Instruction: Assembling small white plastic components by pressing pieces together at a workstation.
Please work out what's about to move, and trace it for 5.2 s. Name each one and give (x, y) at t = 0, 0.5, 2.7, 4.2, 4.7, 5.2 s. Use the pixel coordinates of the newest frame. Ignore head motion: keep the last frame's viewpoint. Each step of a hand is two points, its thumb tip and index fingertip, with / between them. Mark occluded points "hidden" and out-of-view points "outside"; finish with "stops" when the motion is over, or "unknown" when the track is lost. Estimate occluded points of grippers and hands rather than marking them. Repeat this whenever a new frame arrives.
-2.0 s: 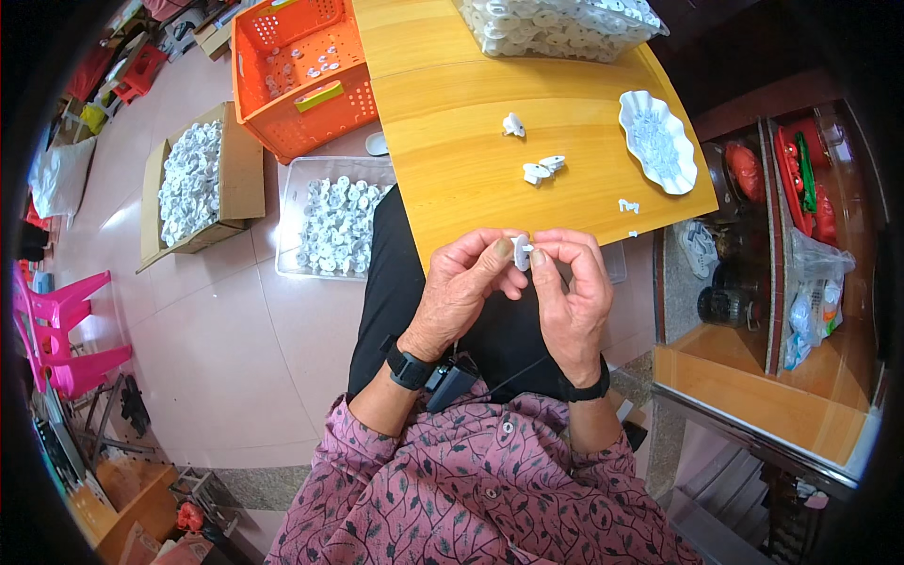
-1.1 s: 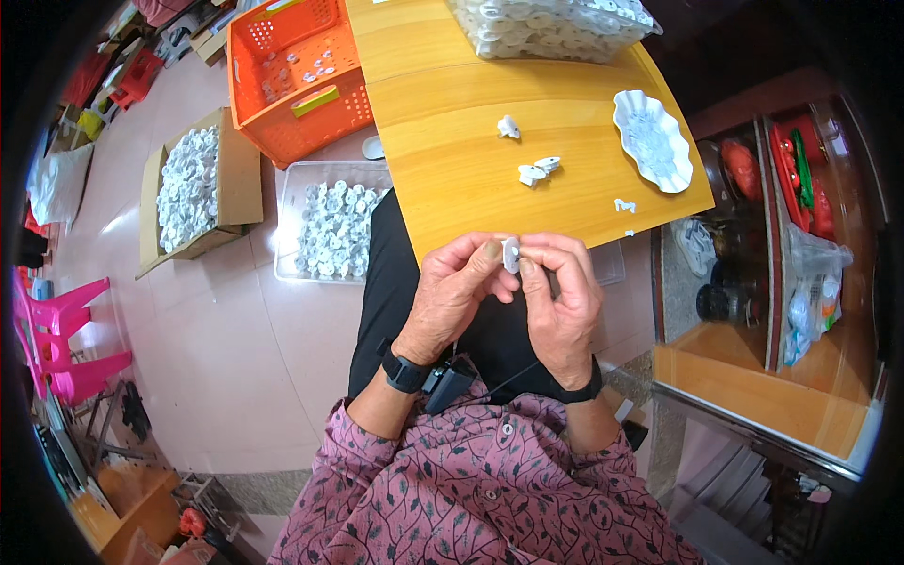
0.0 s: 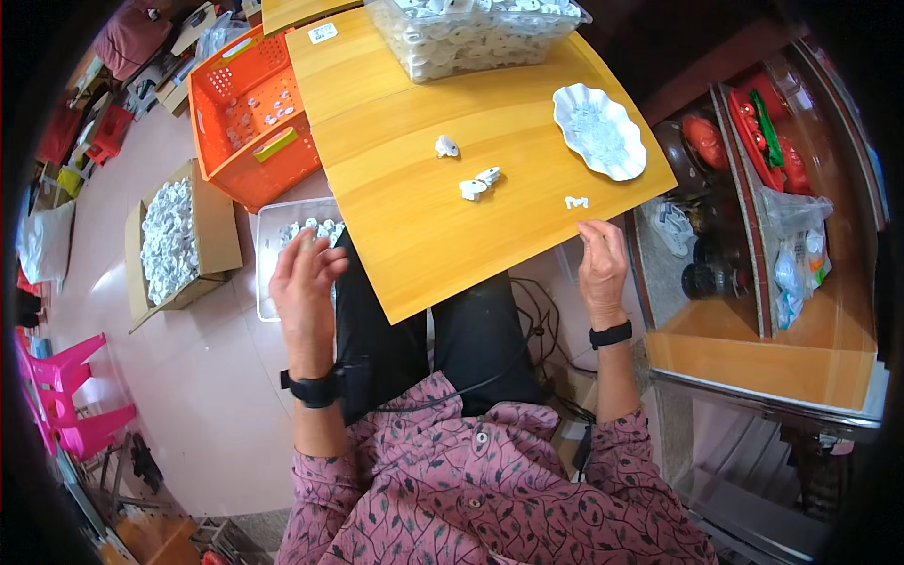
round white plastic component: (472, 189) (472, 190) (469, 263) (467, 265) stops
left hand: (310, 242)/(318, 233) (474, 200)/(472, 181) (471, 277)/(470, 239) (469, 278)/(466, 244) stops
right hand: (589, 238)/(585, 226) (583, 233)/(583, 226) (492, 262)/(494, 232) (485, 265)/(483, 240) (483, 265)/(487, 245) (473, 269)/(480, 265)

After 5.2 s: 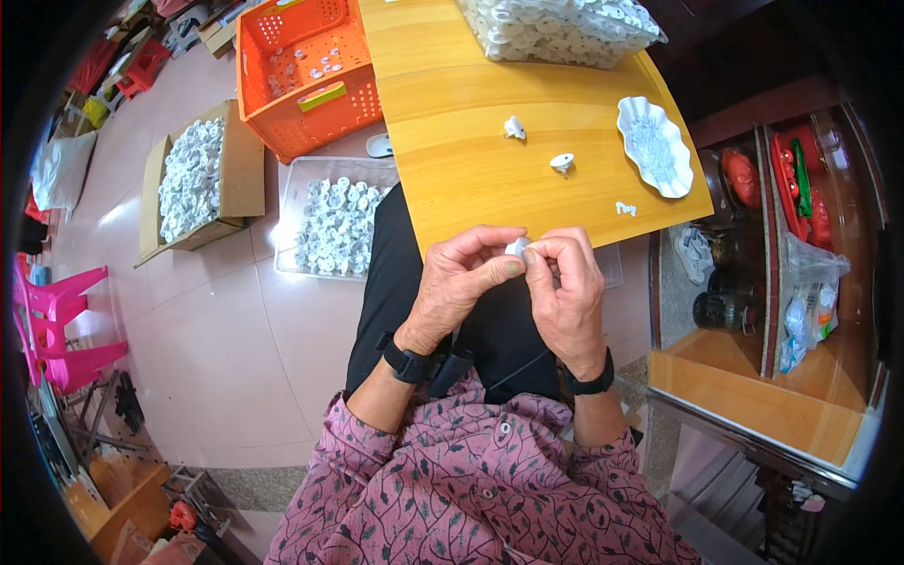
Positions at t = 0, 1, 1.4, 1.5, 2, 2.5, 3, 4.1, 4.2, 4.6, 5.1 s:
round white plastic component: (518, 249) (365, 216) hidden hidden hidden hidden hidden hidden hidden hidden hidden
round white plastic component: (562, 162) (562, 162) (562, 162) (562, 162) (562, 162) (558, 170) (566, 193) (495, 235) (496, 237) (505, 248) (504, 250)
tiny white plastic pin: hidden hidden hidden (634, 224) (634, 224) (634, 224) (611, 232) (574, 230) (568, 229) (557, 241) (540, 261)
left hand: (518, 262)/(520, 232) (353, 217)/(357, 203) (323, 214)/(322, 211) (342, 197)/(341, 192) (534, 181)/(530, 165) (545, 168)/(551, 162) (561, 196)/(564, 178) (494, 251)/(496, 217) (499, 256)/(494, 212) (510, 274)/(502, 219) (508, 275)/(503, 228)
right hand: (529, 253)/(538, 250) (598, 237)/(599, 222) (616, 233)/(616, 214) (610, 234)/(607, 218) (596, 244)/(595, 217) (595, 244)/(591, 219) (573, 249)/(572, 230) (556, 262)/(564, 231) (551, 267)/(558, 234) (550, 267)/(551, 252) (539, 265)/(543, 263)

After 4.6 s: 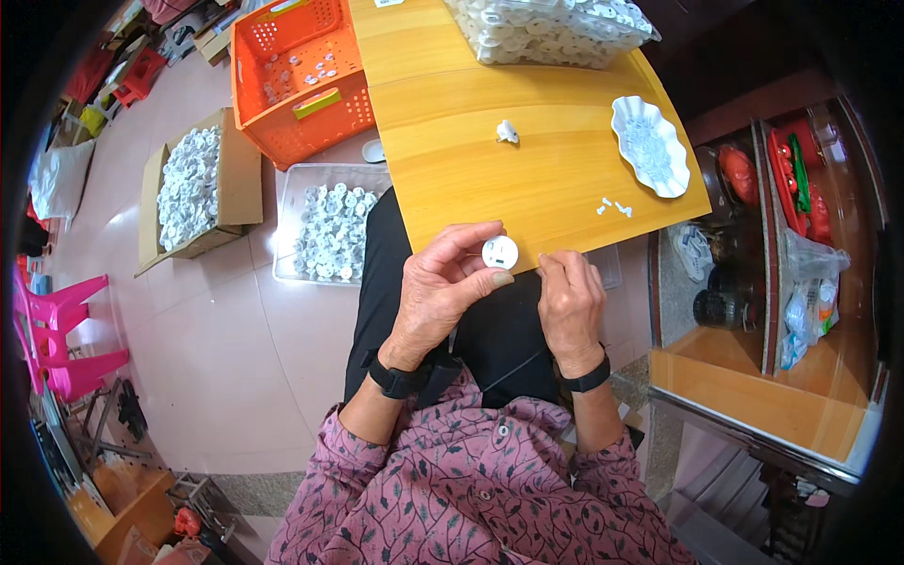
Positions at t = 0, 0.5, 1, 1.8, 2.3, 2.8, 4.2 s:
tiny white plastic pin: (548, 249) (530, 270) (503, 266) (514, 273) (504, 278) (501, 277) hidden
left hand: (505, 279)/(496, 224) (503, 281)/(498, 233) (505, 281)/(511, 260) (505, 282)/(506, 243) (500, 283)/(495, 238) (493, 268)/(506, 233) (487, 262)/(503, 245)
right hand: (547, 271)/(547, 256) (535, 270)/(539, 267) (525, 263)/(526, 253) (531, 267)/(535, 258) (535, 267)/(533, 257) (531, 265)/(528, 259) (513, 266)/(515, 260)

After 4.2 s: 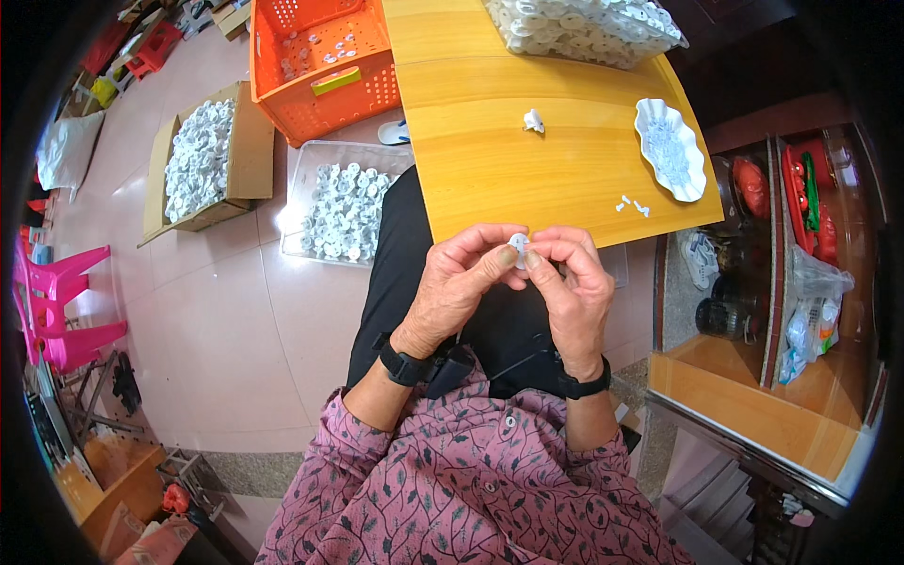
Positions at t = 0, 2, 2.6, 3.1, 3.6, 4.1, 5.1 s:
round white plastic component: (534, 121) (534, 121) (534, 121) (533, 121) (535, 185) (522, 232) (529, 243)
tiny white plastic pin: (620, 206) (623, 206) hidden hidden hidden hidden (551, 252)
left hand: (507, 249)/(523, 233) (323, 204)/(328, 203) (491, 108)/(476, 98) (530, 126)/(524, 108) (527, 192)/(531, 167) (516, 238)/(525, 205) (520, 251)/(532, 220)
right hand: (533, 255)/(535, 249) (612, 230)/(617, 207) (608, 238)/(612, 213) (582, 257)/(589, 231) (585, 257)/(587, 240) (587, 255)/(589, 250) (554, 253)/(556, 249)

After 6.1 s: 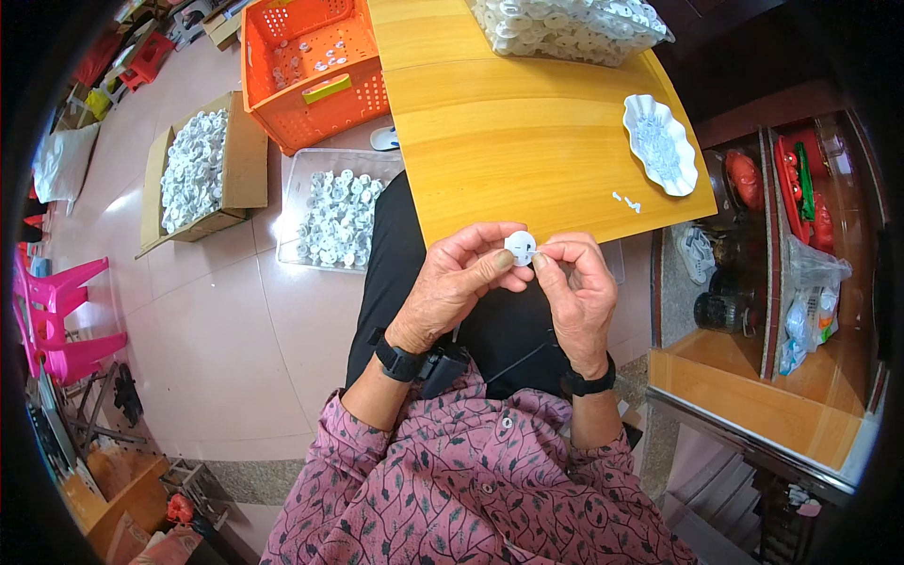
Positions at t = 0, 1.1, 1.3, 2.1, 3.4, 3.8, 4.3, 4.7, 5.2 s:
round white plastic component: (520, 247) (518, 250) (518, 251) (514, 249) (508, 246) (494, 242) hidden hidden hidden
left hand: (504, 253)/(519, 229) (507, 254)/(520, 233) (509, 257)/(520, 235) (507, 256)/(517, 232) (500, 254)/(512, 229) (490, 251)/(502, 228) (329, 208)/(343, 202) (359, 210)/(375, 196) (459, 227)/(461, 212)
right hand: (539, 258)/(545, 254) (531, 254)/(538, 250) (531, 254)/(538, 249) (530, 252)/(536, 246) (526, 260)/(522, 242) (517, 265)/(503, 242) (478, 445)/(463, 421) outside (639, 239)/(644, 198)

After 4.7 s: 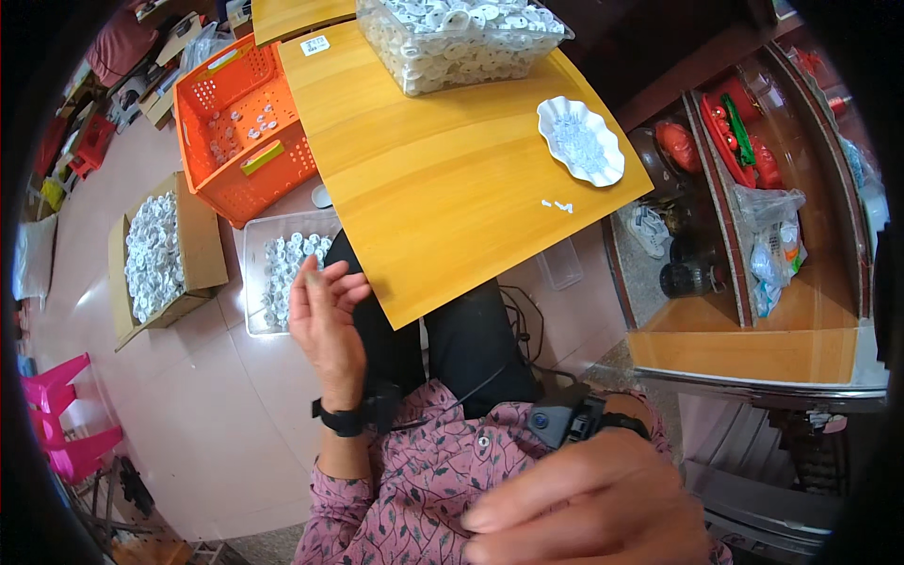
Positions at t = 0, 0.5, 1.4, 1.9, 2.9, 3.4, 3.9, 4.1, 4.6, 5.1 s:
bunch of tiny white pins: hidden hidden hidden (598, 162) (589, 169) (574, 188) (565, 194) (557, 209) (563, 204) (563, 204)
left hand: (317, 269)/(330, 252) (413, 267)/(412, 252) stops
right hand: outside (590, 237)/(587, 197) (603, 192)/(605, 154) (603, 189)/(592, 156) (590, 185)/(583, 165) (605, 178)/(596, 168) (582, 222)/(563, 201) (574, 227)/(556, 215) (604, 204)/(592, 183) (582, 202)/(567, 176)

